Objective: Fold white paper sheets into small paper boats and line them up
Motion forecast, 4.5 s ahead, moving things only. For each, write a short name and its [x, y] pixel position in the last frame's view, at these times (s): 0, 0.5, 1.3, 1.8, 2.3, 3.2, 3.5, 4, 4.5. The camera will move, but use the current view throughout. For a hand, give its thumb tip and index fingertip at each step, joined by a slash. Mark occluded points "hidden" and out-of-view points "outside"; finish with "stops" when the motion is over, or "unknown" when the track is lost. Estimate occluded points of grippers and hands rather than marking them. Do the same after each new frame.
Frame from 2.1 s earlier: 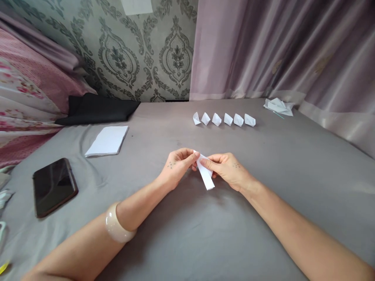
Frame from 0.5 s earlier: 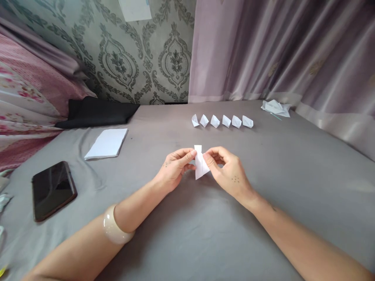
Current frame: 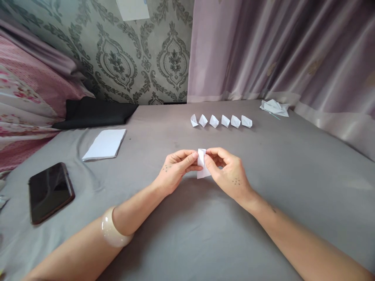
folded white paper: [202, 164] [202, 166] [201, 167] [205, 173] [204, 174] [193, 179] [195, 172] [195, 176] [204, 173]
left hand: [197, 154]/[201, 156] [198, 155]/[201, 156] [196, 154]/[200, 156] [198, 156]/[203, 162] [201, 165]/[204, 161] [199, 168]/[210, 166] [195, 166]/[201, 155] [194, 153]/[201, 158] [201, 156]/[201, 162]
right hand: [205, 158]/[204, 157] [206, 158]/[202, 158] [209, 163]/[196, 157] [214, 162]/[200, 162] [212, 163]/[200, 160] [210, 164]/[200, 164] [211, 165]/[202, 165] [214, 161]/[204, 164] [217, 158]/[204, 159]

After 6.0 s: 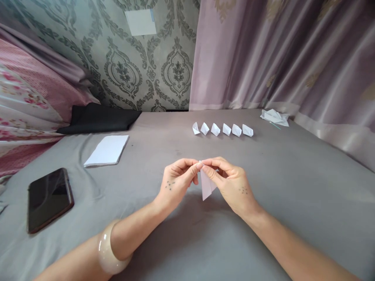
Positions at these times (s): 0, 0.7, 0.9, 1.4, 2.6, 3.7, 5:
folded white paper: [207, 183] [206, 182] [205, 182] [205, 187] [210, 175] [212, 168] [203, 161]
left hand: [202, 165]/[201, 169] [204, 167]/[203, 168] [201, 163]/[199, 168] [202, 164]/[195, 173] [205, 156]/[204, 157] [211, 165]/[209, 168] [197, 166]/[200, 164]
right hand: [205, 168]/[201, 167] [204, 165]/[201, 171] [202, 166]/[202, 171] [197, 169]/[200, 173] [206, 158]/[206, 166] [214, 153]/[211, 160] [207, 166]/[205, 167]

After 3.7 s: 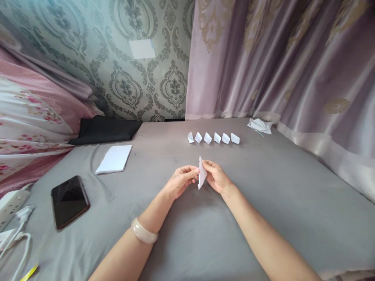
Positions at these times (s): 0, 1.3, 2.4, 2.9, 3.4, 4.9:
folded white paper: [202, 173] [195, 167] [196, 177] [197, 180] [195, 177] [193, 176]
left hand: [200, 170]/[200, 173] [190, 171]/[193, 170] [198, 174]/[196, 159] [197, 172]/[201, 173] [197, 170]/[197, 173] [193, 167]/[194, 170]
right hand: [203, 161]/[201, 167] [198, 171]/[196, 172] [199, 166]/[197, 170] [200, 169]/[201, 175] [201, 164]/[198, 169] [199, 171]/[194, 167]

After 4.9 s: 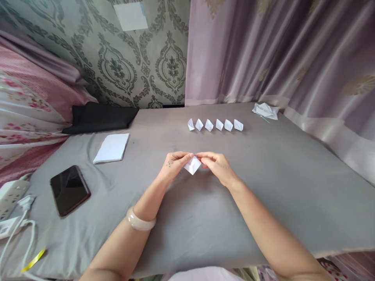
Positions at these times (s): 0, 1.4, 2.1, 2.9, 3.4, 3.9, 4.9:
left hand: [194, 155]/[195, 158] [198, 160]/[196, 161] [196, 159]/[194, 164] [189, 161]/[188, 163] [188, 168]/[194, 169] [189, 168]/[192, 172] [188, 163]/[189, 166]
right hand: [200, 159]/[194, 156] [197, 161]/[196, 162] [194, 165]/[195, 165] [198, 161]/[199, 157] [201, 164]/[191, 161] [200, 174]/[193, 166] [202, 163]/[198, 165]

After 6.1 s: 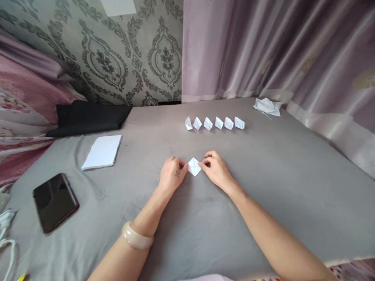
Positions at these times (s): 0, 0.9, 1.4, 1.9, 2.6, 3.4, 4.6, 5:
left hand: [186, 165]/[184, 169] [186, 165]/[189, 158] [183, 166]/[183, 159] [179, 165]/[183, 159] [185, 156]/[185, 156] [191, 163]/[190, 164] [184, 168]/[186, 171] [185, 167]/[184, 171]
right hand: [200, 163]/[202, 168] [198, 166]/[190, 163] [191, 170]/[189, 168] [193, 163]/[186, 160] [198, 165]/[197, 160] [196, 163]/[195, 164] [199, 166]/[197, 170] [197, 166]/[199, 170]

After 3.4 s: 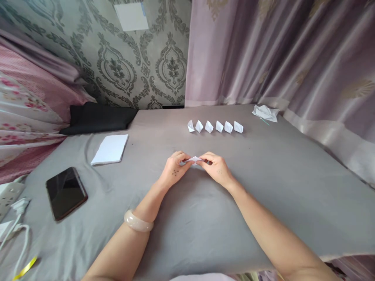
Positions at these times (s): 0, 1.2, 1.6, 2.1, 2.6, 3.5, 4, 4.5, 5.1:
left hand: [193, 161]/[192, 163] [186, 166]/[187, 170] [187, 166]/[185, 170] [187, 165]/[184, 170] [187, 165]/[194, 163] [185, 165]/[189, 159] [186, 164]/[189, 163] [186, 164]/[190, 163] [189, 167]/[191, 165]
right hand: [197, 161]/[197, 163] [199, 165]/[198, 169] [198, 164]/[199, 169] [198, 164]/[201, 170] [198, 165]/[203, 168] [193, 173]/[191, 170] [190, 173]/[190, 167] [192, 166]/[191, 166] [197, 167]/[196, 166]

